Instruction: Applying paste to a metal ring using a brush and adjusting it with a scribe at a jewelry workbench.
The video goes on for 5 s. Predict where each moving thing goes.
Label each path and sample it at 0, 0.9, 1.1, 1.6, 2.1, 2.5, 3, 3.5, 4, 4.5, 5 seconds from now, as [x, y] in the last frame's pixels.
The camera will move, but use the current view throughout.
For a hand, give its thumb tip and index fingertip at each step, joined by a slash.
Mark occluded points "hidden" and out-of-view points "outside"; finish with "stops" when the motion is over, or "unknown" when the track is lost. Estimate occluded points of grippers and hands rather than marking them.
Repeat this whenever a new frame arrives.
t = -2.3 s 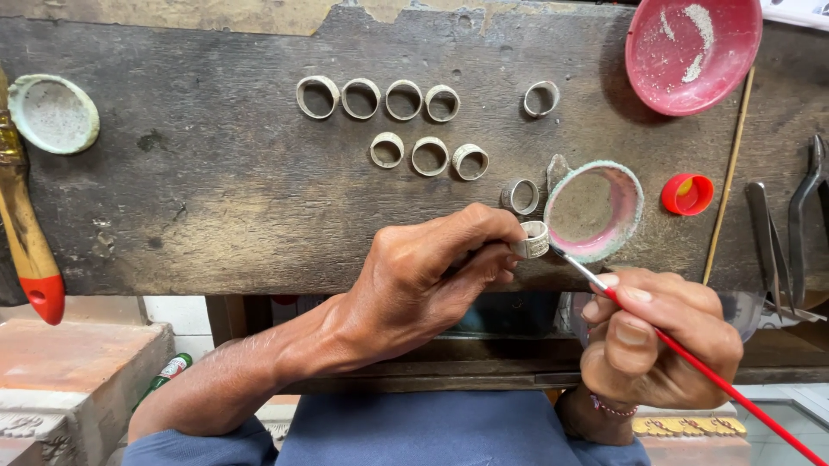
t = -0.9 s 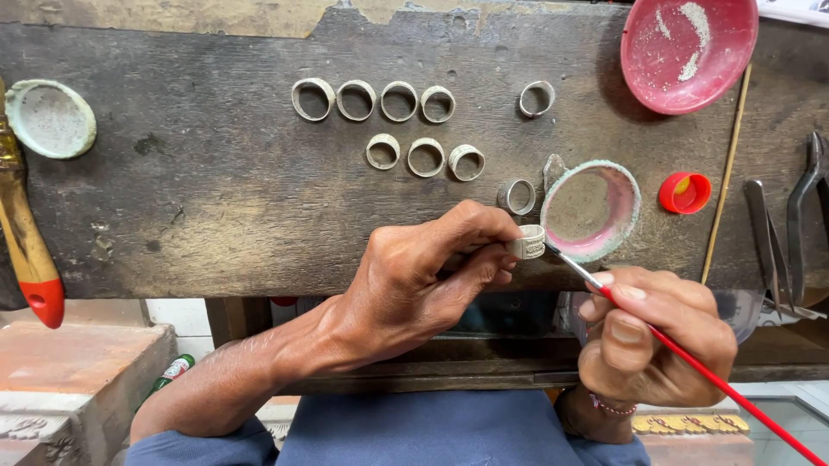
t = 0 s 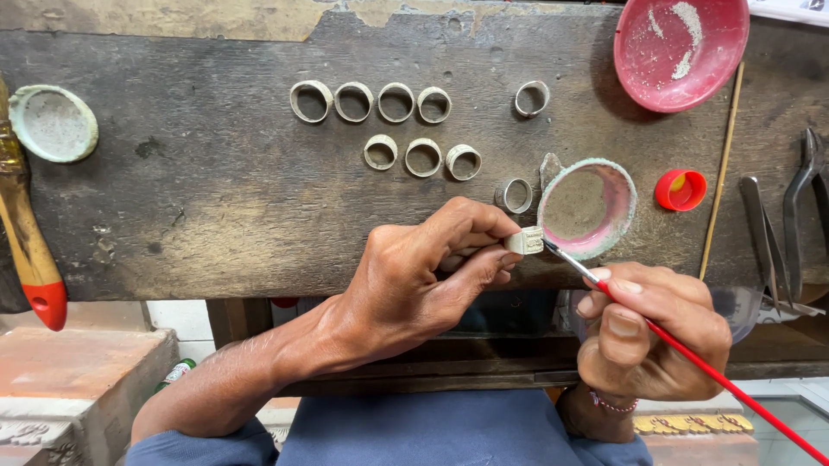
thin red paintbrush: [684, 352] [681, 349] [680, 348] [679, 348] [685, 352] [683, 353] [669, 364] [708, 330] [696, 314] [689, 310] [691, 350]
left hand: [508, 258]/[511, 239] [509, 258]/[510, 240] [509, 258]/[510, 240] [508, 257]/[511, 239] [510, 258]/[509, 238] [500, 246]/[501, 224] stops
right hand: [625, 304]/[630, 296] [623, 304]/[629, 295] [621, 303]/[629, 294] [621, 303]/[628, 293] [630, 309]/[636, 297] [636, 312]/[635, 303] [619, 325]/[621, 317] [642, 280]/[649, 266] [626, 258]/[624, 247] [623, 255]/[621, 246] [636, 304]/[633, 294]

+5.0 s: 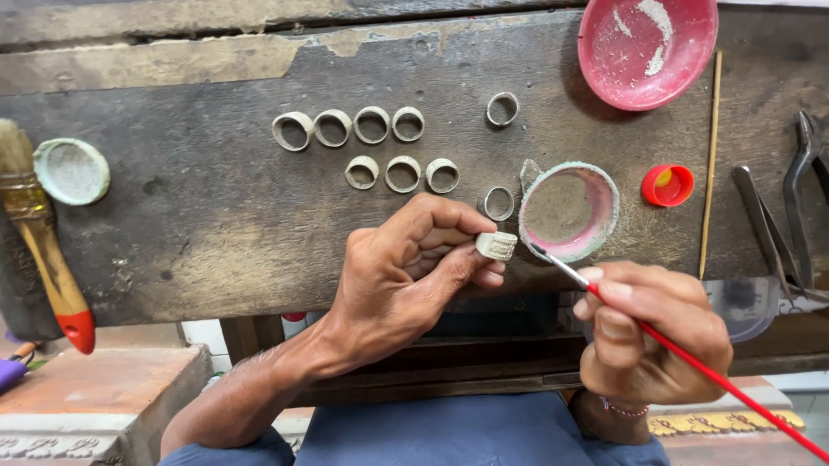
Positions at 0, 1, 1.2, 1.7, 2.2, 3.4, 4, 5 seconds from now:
thin red paintbrush: [676, 351] [664, 366] [664, 363] [661, 362] [658, 365] [655, 362] [655, 362] [661, 359]
right hand: [619, 306]/[618, 296] [602, 311]/[603, 309] [600, 310]/[602, 307] [604, 315]/[606, 309] [602, 322]/[602, 311] [604, 322]/[604, 310] stops

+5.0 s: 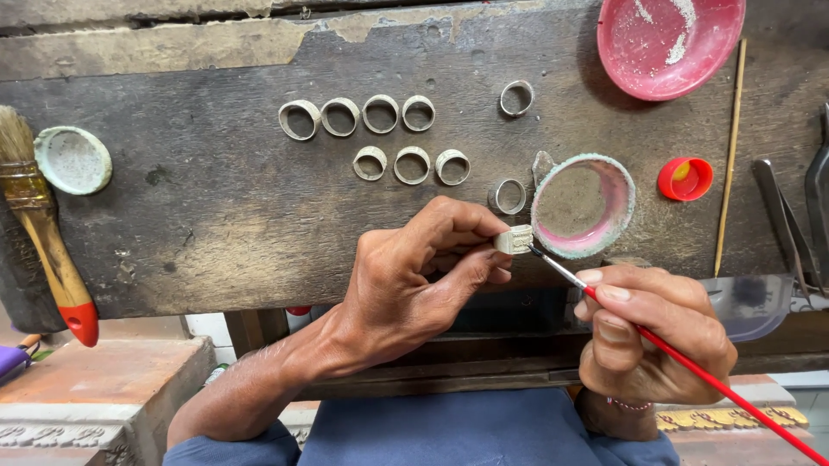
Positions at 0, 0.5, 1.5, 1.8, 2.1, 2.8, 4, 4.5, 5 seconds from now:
wide patterned silver ring: [516, 239] [516, 241] [516, 241] [512, 244] [509, 254] [486, 239] [479, 235] [435, 209] [470, 247]
thin red paintbrush: [679, 356] [678, 359] outside [813, 292] [786, 253] [793, 273] [776, 289] [770, 329] [764, 366]
left hand: [499, 258]/[498, 235] [500, 257]/[499, 238] [503, 262]/[502, 243] [501, 266]/[493, 249] [503, 281]/[492, 266] [477, 269]/[464, 244] [455, 256]/[478, 252] [418, 222]/[437, 238] [454, 261]/[458, 275]
right hand: [622, 315]/[624, 306] [621, 318]/[622, 305] outside [802, 224]/[816, 217] [772, 192]/[779, 189] [798, 198]/[800, 192] [804, 203]/[798, 193] unknown

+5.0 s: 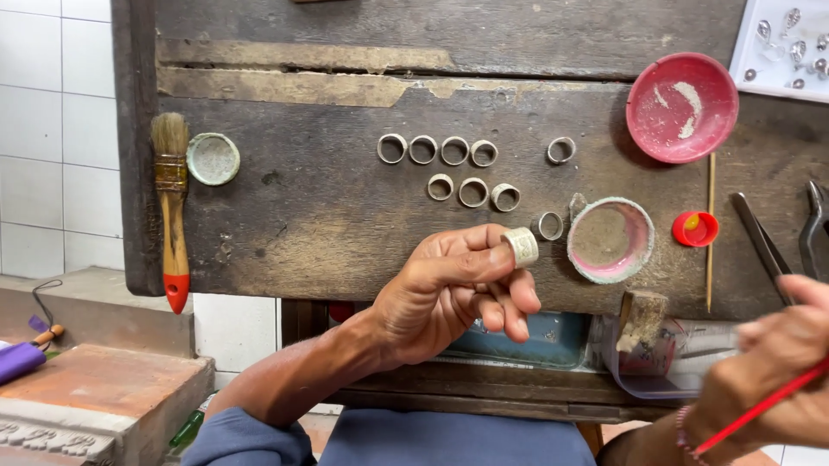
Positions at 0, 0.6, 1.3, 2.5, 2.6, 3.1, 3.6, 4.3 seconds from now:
wide patterned silver ring: [521, 247] [550, 291] [555, 301] [571, 276] [569, 275] [555, 258] [550, 250] [548, 246]
thin red paintbrush: [771, 401] [624, 340] [617, 342] [618, 326] [617, 324] [722, 356] [698, 363] [708, 314]
left hand: [509, 255]/[507, 271] [540, 299]/[545, 307] [549, 305]/[555, 312] [552, 306]/[559, 288] [550, 304]/[555, 288] [544, 281]/[548, 276] [543, 279]/[544, 267] [547, 271]/[540, 266]
right hand: [753, 338]/[762, 288] [563, 315]/[581, 303] [567, 318]/[579, 316] [580, 297]/[587, 295] [578, 295]/[584, 293] [693, 321]/[695, 270] [650, 326]/[645, 297] [658, 277]/[665, 276]

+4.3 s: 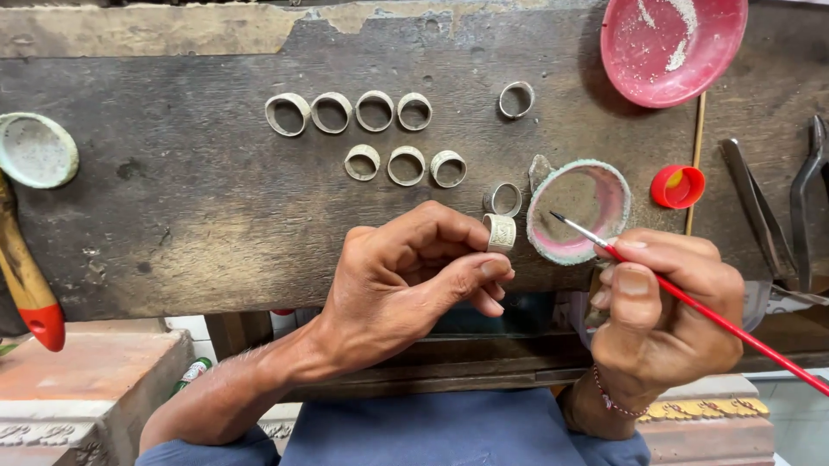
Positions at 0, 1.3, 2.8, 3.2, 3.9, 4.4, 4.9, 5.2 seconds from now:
wide patterned silver ring: [499, 233] [499, 234] [492, 251] [493, 251] [500, 243] [500, 240] [498, 242] [496, 247]
thin red paintbrush: [690, 302] [688, 301] [658, 360] [656, 358] [691, 324] [686, 317] [683, 326] [665, 358]
left hand: [498, 267]/[490, 259] [500, 268]/[489, 263] [502, 286]/[486, 279] [502, 284]/[484, 280] [506, 278]/[489, 271] [506, 274]/[490, 265] [503, 274]/[487, 271] [502, 277]/[486, 276]
right hand: [633, 259]/[640, 253] [637, 266]/[639, 258] [592, 307]/[600, 302] [591, 305]/[598, 301] [624, 267]/[631, 257] [617, 259]/[619, 248] [640, 297]/[645, 287] [604, 307]/[610, 305]

